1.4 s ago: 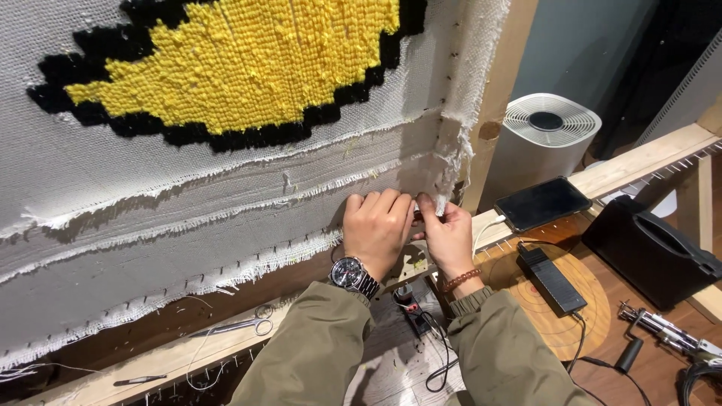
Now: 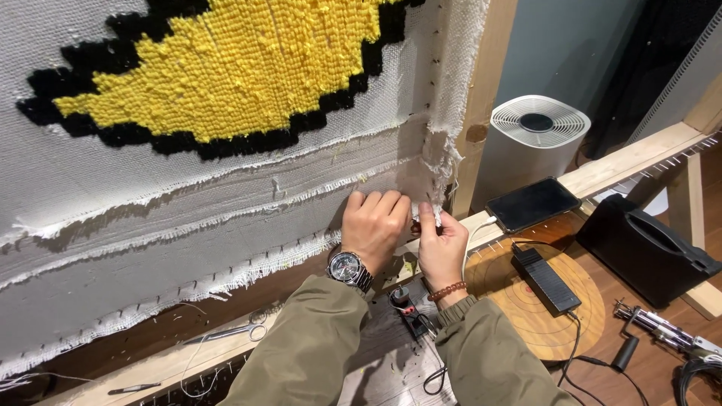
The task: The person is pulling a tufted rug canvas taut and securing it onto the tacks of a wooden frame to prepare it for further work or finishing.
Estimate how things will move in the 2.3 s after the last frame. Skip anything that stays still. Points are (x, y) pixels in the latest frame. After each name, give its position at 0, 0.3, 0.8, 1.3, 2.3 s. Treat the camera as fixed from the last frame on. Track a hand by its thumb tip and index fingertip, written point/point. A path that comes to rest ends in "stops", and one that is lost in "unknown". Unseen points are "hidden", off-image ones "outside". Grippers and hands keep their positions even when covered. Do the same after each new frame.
right hand: (426, 207)/(418, 229) (426, 204)/(418, 220) (415, 194)/(428, 207) (424, 205)/(421, 220) (424, 196)/(427, 220)

